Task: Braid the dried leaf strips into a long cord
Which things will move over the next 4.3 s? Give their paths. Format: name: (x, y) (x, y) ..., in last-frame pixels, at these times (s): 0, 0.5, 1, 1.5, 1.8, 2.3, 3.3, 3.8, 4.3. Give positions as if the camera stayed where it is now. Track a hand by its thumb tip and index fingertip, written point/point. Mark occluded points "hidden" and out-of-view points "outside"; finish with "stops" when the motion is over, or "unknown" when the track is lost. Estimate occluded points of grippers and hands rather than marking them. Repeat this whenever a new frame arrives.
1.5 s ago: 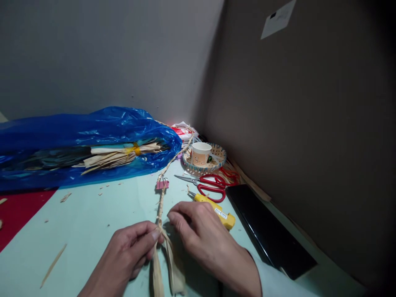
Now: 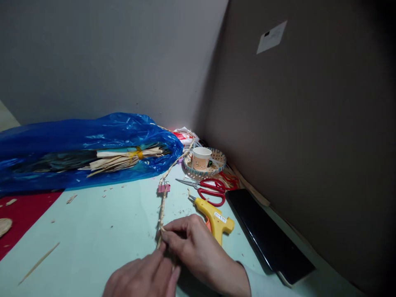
right hand: (165, 236)/(170, 255) (166, 233)/(156, 259) (181, 249)/(174, 257) (167, 265)/(160, 266) (158, 271)/(156, 267) (166, 238)/(164, 261) (165, 241)/(171, 260) (160, 241)/(157, 261) (164, 242)/(151, 260)

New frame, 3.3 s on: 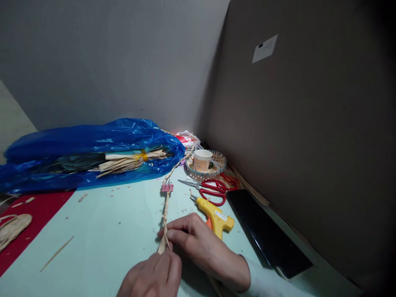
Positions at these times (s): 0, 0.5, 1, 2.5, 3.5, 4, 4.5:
right hand: (169, 235)/(174, 252) (164, 234)/(162, 252) (168, 236)/(156, 252) (173, 263)/(164, 256) (166, 237)/(168, 259) (166, 234)/(163, 255) (161, 237)/(168, 254)

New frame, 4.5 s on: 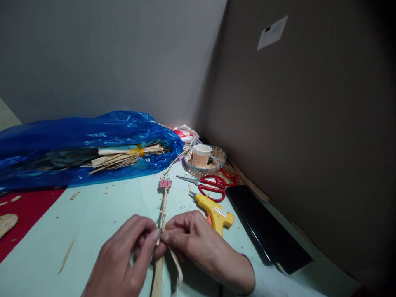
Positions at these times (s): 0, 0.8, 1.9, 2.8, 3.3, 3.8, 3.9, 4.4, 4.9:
right hand: (159, 238)/(166, 255) (172, 246)/(177, 260) (157, 271)/(158, 267) (164, 238)/(161, 252) (161, 239)/(158, 256) (161, 241)/(162, 241) (161, 240)/(162, 240) (170, 246)/(177, 258) (162, 276)/(160, 280)

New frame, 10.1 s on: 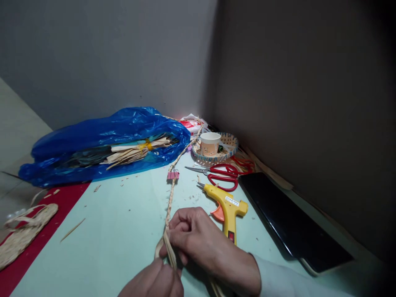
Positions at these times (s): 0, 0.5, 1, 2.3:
right hand: (172, 242)/(170, 239) (168, 239)/(169, 241) (161, 235)/(166, 236) (165, 234)/(168, 239)

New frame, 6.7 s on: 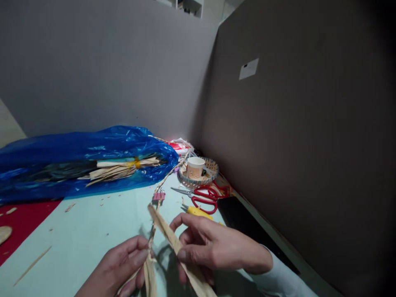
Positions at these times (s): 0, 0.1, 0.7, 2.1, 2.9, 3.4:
wide dried leaf strip: (179, 249) (168, 261) (163, 251) (158, 256) (156, 260) (152, 261)
right hand: (173, 255)/(171, 242) (168, 267)/(170, 262) (162, 253)/(168, 261) (167, 255)/(177, 270) (157, 259)/(162, 263) (157, 259)/(160, 269)

